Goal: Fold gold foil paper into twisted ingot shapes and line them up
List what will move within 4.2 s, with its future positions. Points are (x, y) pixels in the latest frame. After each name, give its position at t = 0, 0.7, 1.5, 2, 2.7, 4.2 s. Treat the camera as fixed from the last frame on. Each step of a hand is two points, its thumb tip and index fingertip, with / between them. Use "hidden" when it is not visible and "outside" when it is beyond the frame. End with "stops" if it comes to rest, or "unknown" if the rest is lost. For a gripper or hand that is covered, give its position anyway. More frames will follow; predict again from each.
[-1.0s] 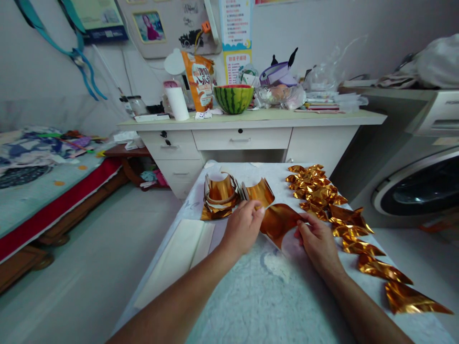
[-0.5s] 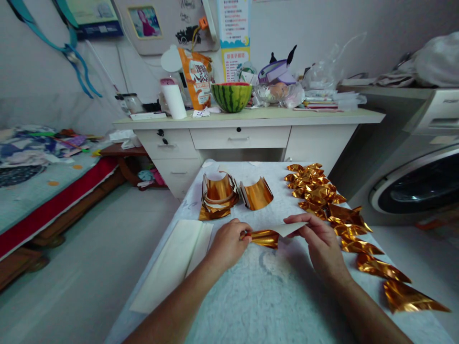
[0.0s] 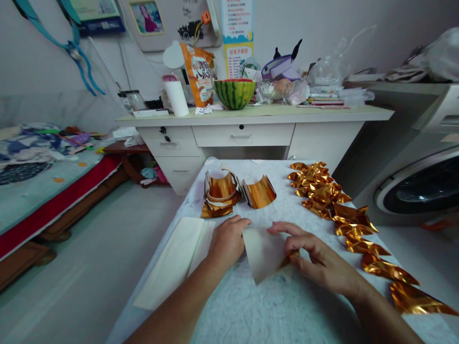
left hand: (240, 233)/(252, 224) (259, 256)/(258, 252) (250, 250)/(254, 254) (249, 248)/(252, 252) (248, 245)/(250, 250) (247, 243)/(248, 247)
right hand: (287, 259)/(285, 265) (276, 246)/(277, 256) (283, 255)/(283, 259) (283, 258)/(279, 261) (283, 256)/(277, 255) (283, 258)/(275, 253)

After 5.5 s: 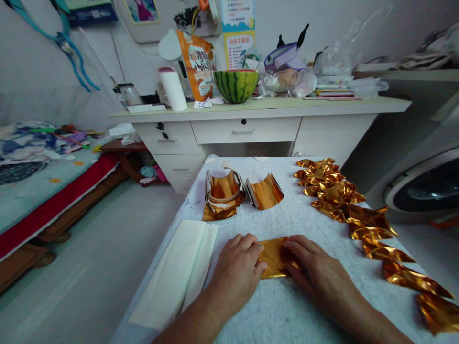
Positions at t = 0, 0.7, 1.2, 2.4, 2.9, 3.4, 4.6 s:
left hand: (264, 262)/(267, 256) (265, 277)/(264, 254) (260, 279)/(264, 252) (258, 280)/(267, 255) (274, 285)/(274, 275) (268, 271)/(270, 278) (258, 260)/(259, 265)
right hand: (292, 264)/(281, 250) (274, 270)/(282, 256) (275, 270)/(283, 252) (292, 279)/(282, 272) (285, 273)/(279, 270) (292, 266)/(289, 272) (292, 254)/(295, 262)

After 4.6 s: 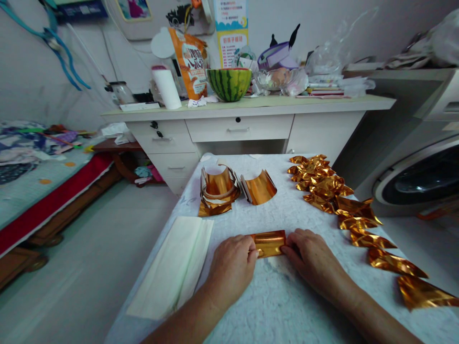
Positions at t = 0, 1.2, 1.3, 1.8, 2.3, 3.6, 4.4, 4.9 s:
left hand: (252, 252)/(253, 257) (251, 252)/(251, 249) (250, 251)/(251, 249) (250, 257)/(256, 256) (252, 254)/(256, 254) (259, 255)/(255, 255) (242, 257)/(248, 229) (250, 254)/(252, 252)
right hand: (285, 245)/(287, 252) (286, 246)/(288, 245) (286, 246)/(286, 248) (271, 250)/(275, 252) (264, 250)/(273, 247) (277, 250)/(278, 252) (285, 250)/(285, 228) (288, 248)/(284, 249)

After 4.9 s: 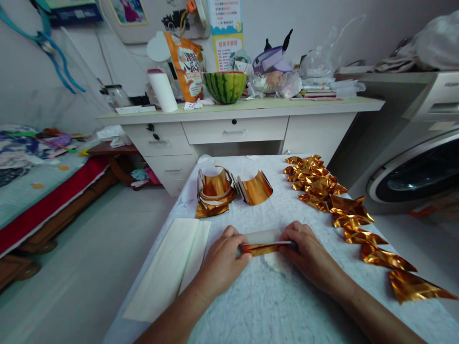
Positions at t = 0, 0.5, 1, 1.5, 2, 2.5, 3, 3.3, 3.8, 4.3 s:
gold foil sheet with white backing: (264, 243) (267, 238) (271, 236) (278, 231) (263, 231) (268, 238) (263, 244) (265, 249) (267, 252) (270, 251)
left hand: (247, 254)/(249, 252) (249, 243)/(248, 242) (251, 240)/(248, 241) (275, 270)/(282, 240) (266, 242)/(265, 229) (256, 234)/(257, 233) (247, 240)/(241, 228) (245, 247)/(250, 247) (256, 255)/(264, 255) (263, 267)/(269, 258)
right hand: (284, 247)/(280, 248) (287, 237)/(282, 239) (287, 238)/(288, 242) (289, 236)/(286, 232) (270, 271)/(261, 238) (288, 229)/(286, 232) (281, 236)/(289, 234) (281, 241)/(278, 245) (288, 248)/(276, 245) (299, 263)/(291, 259)

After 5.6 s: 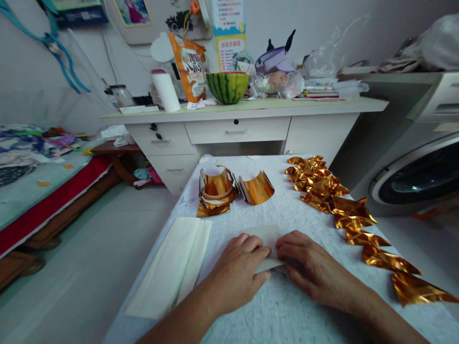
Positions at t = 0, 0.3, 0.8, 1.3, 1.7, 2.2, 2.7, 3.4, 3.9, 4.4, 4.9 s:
left hand: (271, 276)/(274, 258) (261, 266)/(264, 276) (254, 248)/(263, 242) (256, 247)/(262, 246) (255, 249)/(259, 249) (255, 250)/(259, 250) (253, 250)/(259, 248) (252, 248)/(259, 248) (252, 248)/(258, 247) (250, 248)/(252, 245) (251, 249)/(250, 249)
right hand: (293, 272)/(279, 270) (286, 267)/(280, 271) (280, 245)/(278, 246) (279, 236)/(280, 249) (279, 240)/(282, 247) (281, 243)/(285, 237) (281, 244)/(281, 242) (280, 241)/(282, 243) (280, 240)/(282, 240) (276, 243)/(272, 251) (271, 246)/(271, 250)

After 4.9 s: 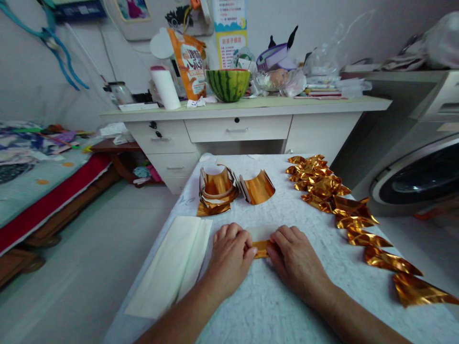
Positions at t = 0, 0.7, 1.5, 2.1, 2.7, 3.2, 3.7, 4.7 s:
left hand: (251, 249)/(251, 249) (255, 254)/(250, 247) (250, 253)/(255, 245) (246, 255)/(252, 254) (246, 257)/(249, 255) (246, 256)/(249, 254) (252, 257)/(250, 254) (255, 272)/(253, 252)
right hand: (271, 245)/(271, 250) (265, 251)/(271, 248) (262, 251)/(270, 246) (258, 251)/(270, 247) (269, 249)/(275, 242) (283, 244)/(286, 230) (269, 250)/(265, 256) (281, 252)/(272, 253)

